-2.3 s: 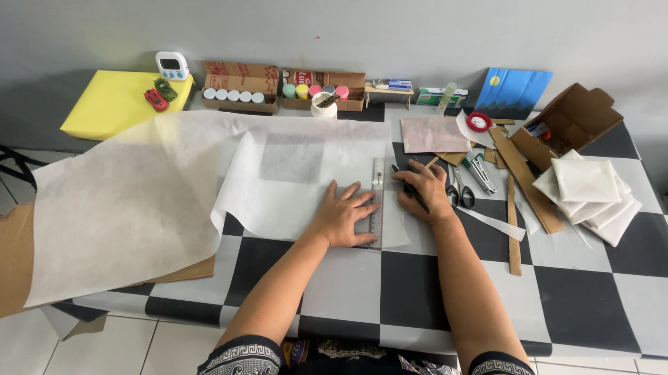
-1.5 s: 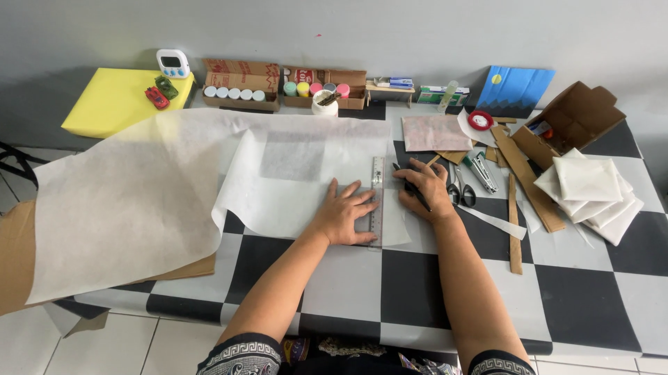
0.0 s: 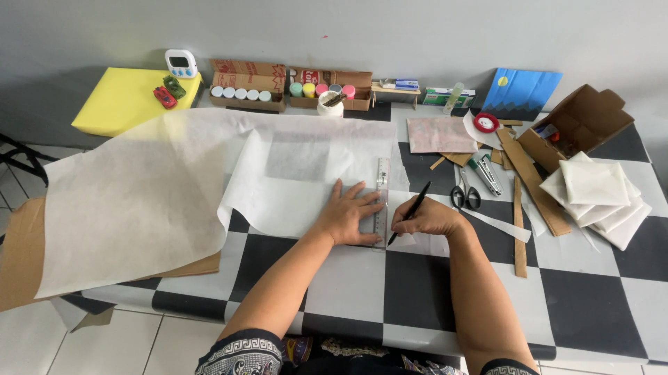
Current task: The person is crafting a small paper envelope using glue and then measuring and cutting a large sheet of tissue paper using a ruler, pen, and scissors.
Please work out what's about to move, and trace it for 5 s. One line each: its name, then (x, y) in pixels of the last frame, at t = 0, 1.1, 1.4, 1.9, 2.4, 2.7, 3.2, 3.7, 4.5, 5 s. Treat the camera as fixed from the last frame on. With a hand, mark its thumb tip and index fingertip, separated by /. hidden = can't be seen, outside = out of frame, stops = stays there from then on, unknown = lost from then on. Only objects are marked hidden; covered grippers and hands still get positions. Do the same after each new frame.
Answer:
clear plastic ruler: (382, 202) (381, 203) (382, 203) (382, 202) (382, 202) (381, 203) (381, 201) (382, 202) (376, 200) (357, 173)
black pen: (409, 213) (408, 213) (408, 212) (407, 212) (423, 174) (428, 180) (425, 192) (417, 197) (414, 206) (443, 198)
left hand: (380, 240)/(385, 205) (379, 240)/(384, 205) (380, 240)/(385, 205) (382, 240)/(385, 205) (381, 239)/(385, 206) (381, 238)/(384, 206) (381, 236)/(382, 205) (380, 236)/(383, 204) (378, 227)/(375, 205) (367, 206)/(361, 202)
right hand: (394, 234)/(391, 230) (392, 235)/(390, 231) (392, 235)/(390, 231) (389, 234)/(389, 230) (401, 180)/(400, 179) (407, 178)/(406, 175) (407, 192)/(401, 188) (400, 194)/(398, 192) (401, 221)/(400, 223) (445, 185)/(429, 174)

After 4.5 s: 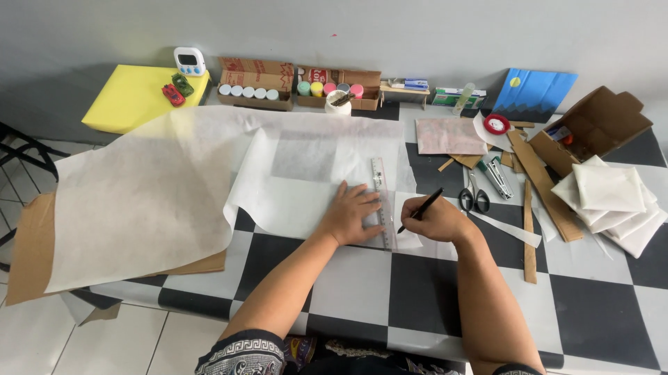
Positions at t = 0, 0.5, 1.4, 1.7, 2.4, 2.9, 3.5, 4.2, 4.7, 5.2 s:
large white tissue paper sheet: (218, 191) (218, 191) (218, 190) (205, 199) (205, 197) (204, 193) (205, 186) (217, 179) (214, 179) (221, 177)
clear plastic ruler: (382, 202) (361, 174) (468, 143) (394, 175) stops
black pen: (421, 209) (450, 201) (426, 199) stops
black-handled scissors: (473, 193) hidden hidden (472, 194) (492, 220) (420, 147) (419, 151) (434, 141) (443, 138) (408, 150)
left hand: (384, 230)/(381, 207) (373, 208)/(367, 204) (397, 202)/(397, 180) (360, 183)/(344, 166) (356, 185)/(334, 167) (340, 174)/(336, 169) (329, 168)/(334, 162) (383, 199)/(400, 216) (408, 208)/(408, 221) (355, 158)/(336, 167)
right hand: (408, 225)/(406, 227) (452, 188)/(437, 176) (446, 172)/(455, 150) (472, 205)/(478, 193) (505, 237)/(502, 228) (427, 169)/(428, 149) (407, 161)/(411, 149) (409, 159)/(421, 150) (420, 154)/(431, 144) (387, 164)/(392, 151)

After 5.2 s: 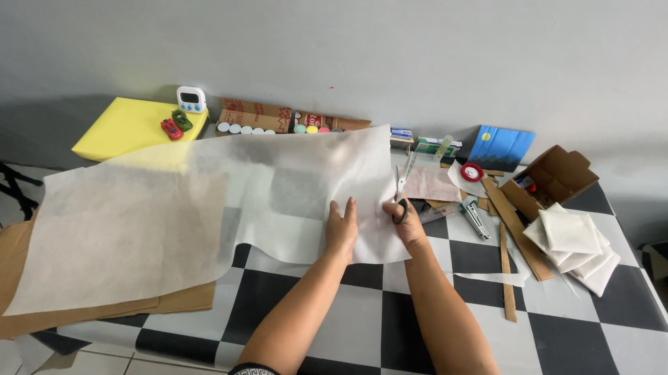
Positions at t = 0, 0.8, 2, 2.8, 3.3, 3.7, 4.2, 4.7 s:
large white tissue paper sheet: (217, 211) (233, 233) (223, 229) (229, 234) stops
black-handled scissors: (400, 192) (450, 175) (408, 219) (405, 255) (405, 250) stops
left hand: (350, 198)/(331, 205) (363, 227)/(361, 226) (312, 197)/(312, 203) (338, 209)/(341, 203) (350, 207)/(338, 198) stops
right hand: (379, 204)/(383, 192) (435, 174)/(442, 166) (391, 230)/(395, 217) (400, 276)/(400, 269) (397, 271)/(402, 261) stops

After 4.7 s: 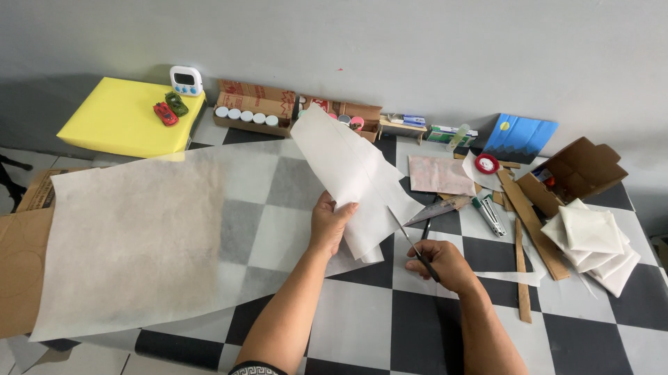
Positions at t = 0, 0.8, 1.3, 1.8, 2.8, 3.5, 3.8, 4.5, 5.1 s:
left hand: (360, 202)/(347, 192) (367, 210)/(356, 196) (374, 215)/(363, 198) (373, 215)/(363, 199) (361, 208)/(364, 222) (363, 208)/(361, 224) (368, 211)/(365, 228) (371, 212)/(367, 230) (340, 191)/(363, 197)
right hand: (404, 269)/(408, 259) (404, 270)/(409, 258) (403, 269)/(408, 257) (404, 266)/(408, 255) (402, 264)/(408, 252) (403, 261)/(408, 250) (403, 263)/(409, 249) (403, 261)/(409, 245) (401, 271)/(405, 258)

